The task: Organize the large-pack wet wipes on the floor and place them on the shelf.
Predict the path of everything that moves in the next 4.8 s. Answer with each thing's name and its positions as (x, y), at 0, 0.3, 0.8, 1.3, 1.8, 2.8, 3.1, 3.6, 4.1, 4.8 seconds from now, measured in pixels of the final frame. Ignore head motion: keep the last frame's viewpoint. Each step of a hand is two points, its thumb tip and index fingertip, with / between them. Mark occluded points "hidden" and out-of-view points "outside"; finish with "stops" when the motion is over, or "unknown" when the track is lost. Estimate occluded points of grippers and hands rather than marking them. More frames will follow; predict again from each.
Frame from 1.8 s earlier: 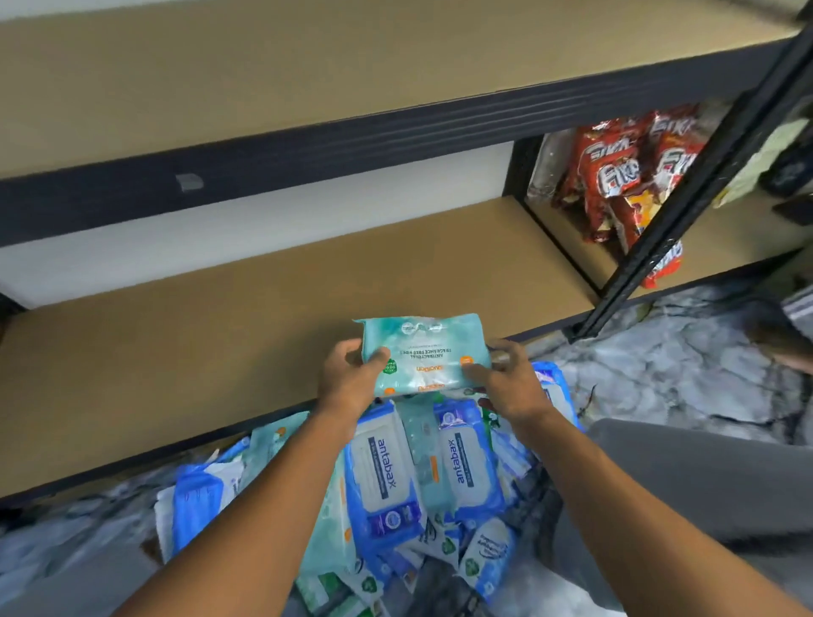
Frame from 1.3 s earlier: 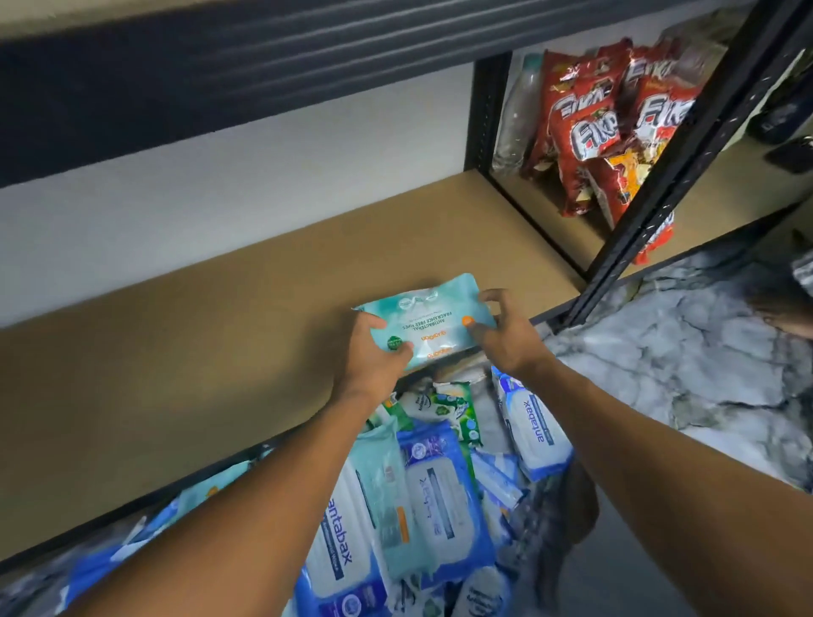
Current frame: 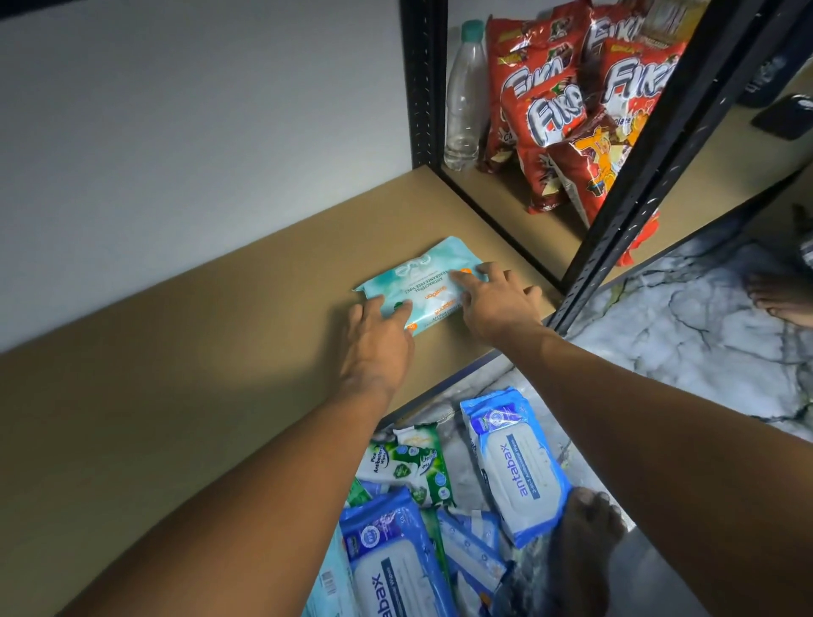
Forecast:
teal wet wipes pack: outside outside outside outside outside outside outside (256, 580) (288, 376) (307, 338)
left hand: (407, 325)/(405, 297) (407, 314)/(405, 286) (393, 333)/(382, 302) (154, 597)/(154, 566) outside outside outside (226, 602)/(188, 572) (273, 417)/(255, 379) (282, 380)/(278, 352)
right hand: (468, 292)/(456, 268) (466, 283)/(454, 258) (453, 286)/(452, 255) (210, 553)/(230, 515) outside outside outside (336, 526)/(345, 511) (330, 383)/(337, 343) (355, 342)/(350, 313)

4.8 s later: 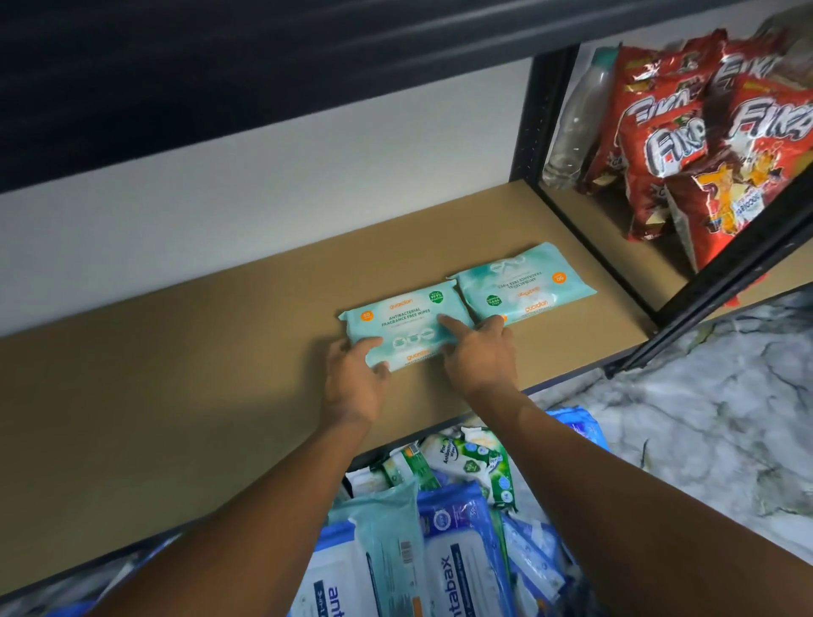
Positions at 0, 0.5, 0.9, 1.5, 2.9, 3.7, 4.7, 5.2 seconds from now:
teal wet wipes pack: (391, 550) (391, 550) (391, 550) (391, 550) (394, 589) (247, 580) (391, 537) (442, 346)
blue Antabax wipes pack: (334, 583) (334, 583) (334, 583) outside outside stops
left hand: (380, 361)/(377, 335) (391, 349)/(386, 325) (360, 417)/(351, 387) outside outside/(340, 610) outside/(97, 551) (326, 593)/(318, 534) (417, 378)/(398, 342)
right hand: (448, 337)/(445, 310) (464, 333)/(456, 300) (431, 371)/(443, 337) outside (424, 611)/(417, 597) outside (455, 553)/(444, 508) (495, 339)/(484, 312)

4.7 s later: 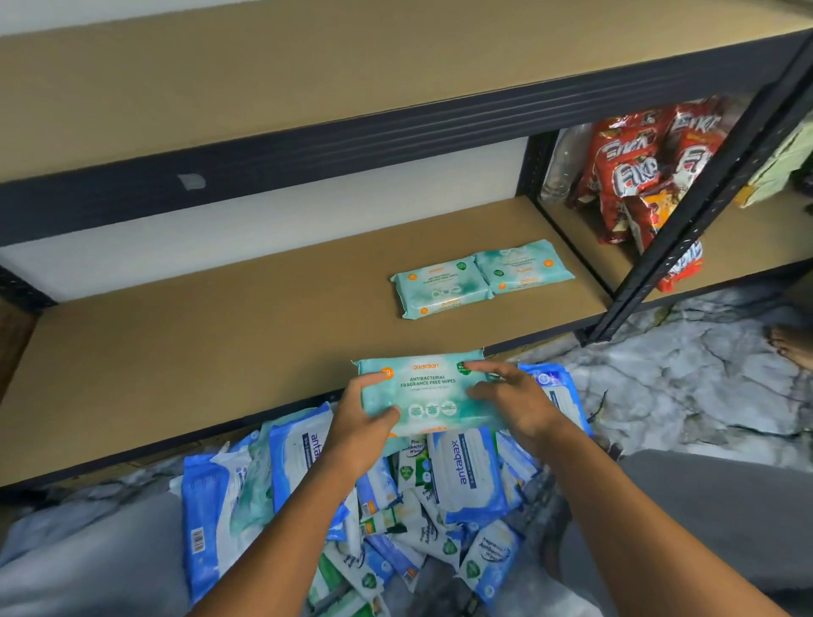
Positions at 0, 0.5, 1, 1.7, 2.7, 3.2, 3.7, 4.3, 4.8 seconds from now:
teal wet wipes pack: (428, 393) (460, 299) (515, 250) (518, 257) (525, 255) stops
teal wet wipes pack: (351, 431) (351, 431) (351, 431) (351, 431) (351, 431) (362, 429) (357, 424) (379, 421) (377, 457)
left hand: (395, 406)/(392, 375) (445, 313)/(433, 290) (506, 261)/(496, 238) (508, 265)/(498, 253) (338, 406)/(334, 401) (355, 460)/(349, 431) (333, 460)/(346, 409) (359, 429)/(334, 392) (322, 449)/(315, 448)
right hand: (467, 393)/(462, 370) (497, 293)/(490, 277) (549, 241)/(545, 228) (559, 258)/(547, 246) (395, 423)/(395, 418) (399, 450)/(399, 434) (367, 463)/(357, 419) (407, 411)/(402, 413) (410, 436)/(407, 424)

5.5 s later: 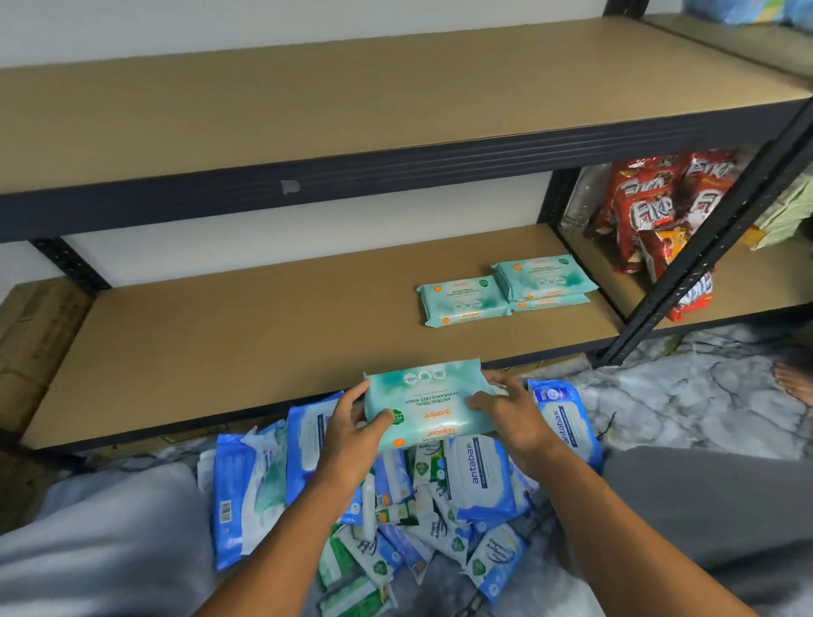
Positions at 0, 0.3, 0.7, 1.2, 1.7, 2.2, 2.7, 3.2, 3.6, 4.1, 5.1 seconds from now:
teal wet wipes pack: (429, 403) (452, 348) (459, 296) (458, 295) (461, 293) stops
teal wet wipes pack: (272, 471) (272, 471) (272, 471) (272, 471) (272, 471) (272, 471) (272, 471) (272, 471) (272, 471) (291, 455) (298, 500)
blue Antabax wipes pack: (315, 445) (315, 445) (315, 445) (315, 445) (315, 445) (315, 445) (315, 445) (315, 445) (319, 449) (363, 459) (374, 467)
left hand: (389, 411)/(372, 382) (425, 361)/(407, 329) (442, 308)/(435, 286) (443, 307)/(439, 289) (437, 315)/(430, 297) (361, 413)/(353, 402) (275, 516)/(270, 502) (251, 527)/(247, 517) (286, 482)/(272, 466) (300, 478)/(302, 484) (311, 506)/(278, 507)
right hand: (469, 405)/(474, 382) (485, 345)/(491, 327) (494, 290)/(500, 274) (492, 296)/(491, 287) (486, 298)/(490, 287) (438, 395)/(438, 384) (365, 487)/(365, 473) (307, 484)/(307, 476) (319, 459)/(334, 432) (375, 484)/(377, 450) (377, 466)/(393, 438)

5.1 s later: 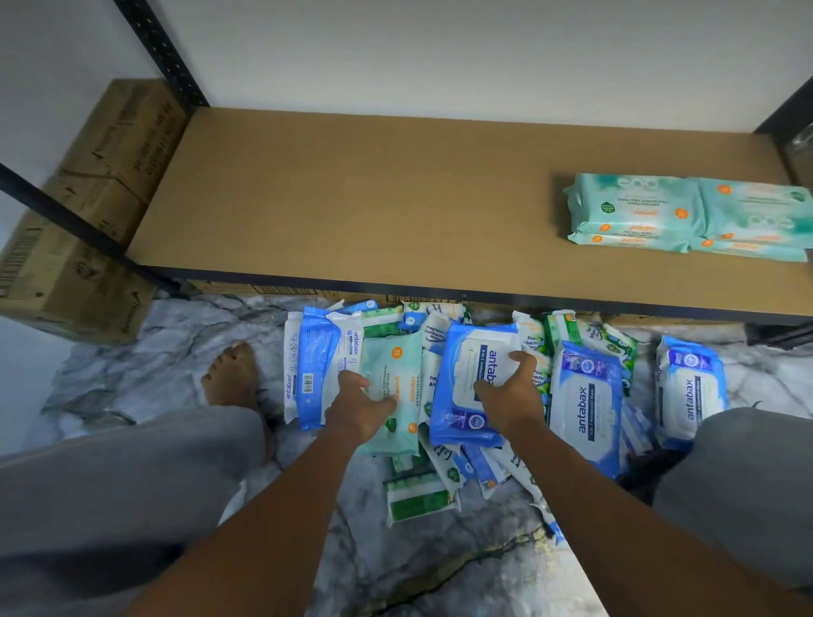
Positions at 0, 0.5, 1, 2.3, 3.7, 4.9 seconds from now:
teal wet wipes pack: (391, 392) (402, 403) (405, 346) (281, 268) stops
blue Antabax wipes pack: (475, 383) (484, 391) (533, 352) (403, 235) (410, 220) (367, 202)
left hand: (399, 399)/(365, 389) (392, 397)/(390, 388) (402, 343)/(404, 329) (269, 261)/(278, 250) (257, 253)/(266, 238) (261, 260)/(271, 243)
right hand: (481, 383)/(505, 360) (501, 394)/(495, 375) (552, 356)/(547, 339) (391, 249)/(409, 234) (381, 236)/(404, 227) (390, 222)/(399, 196)

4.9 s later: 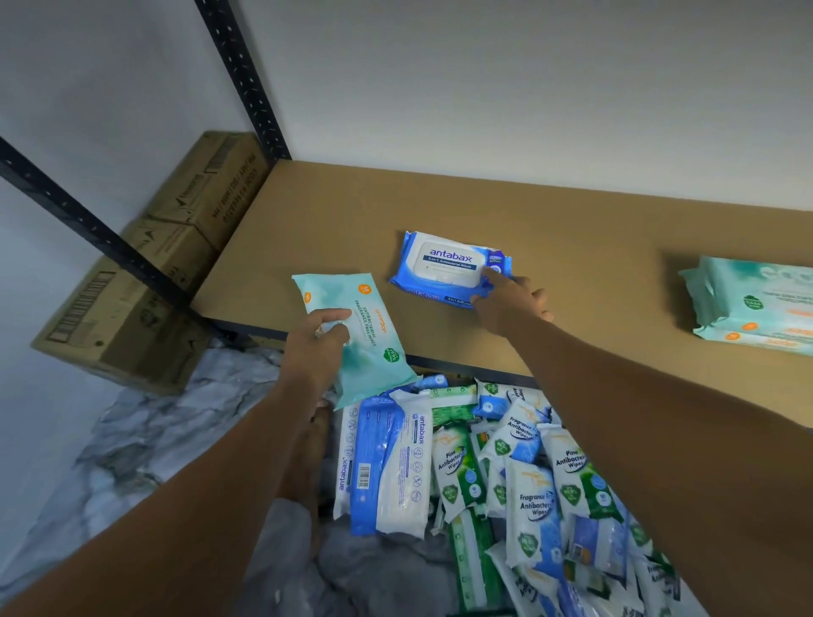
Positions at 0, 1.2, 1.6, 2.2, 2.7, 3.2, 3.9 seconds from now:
teal wet wipes pack: (354, 336) outside outside outside (812, 287) stops
left hand: (337, 330)/(351, 312) outside/(775, 359) (811, 310)/(794, 269) (761, 291)/(757, 268) (775, 326)/(767, 308) (738, 548)/(726, 523) (799, 602)/(780, 572)
right hand: (478, 295)/(488, 266) outside outside outside outside outside outside

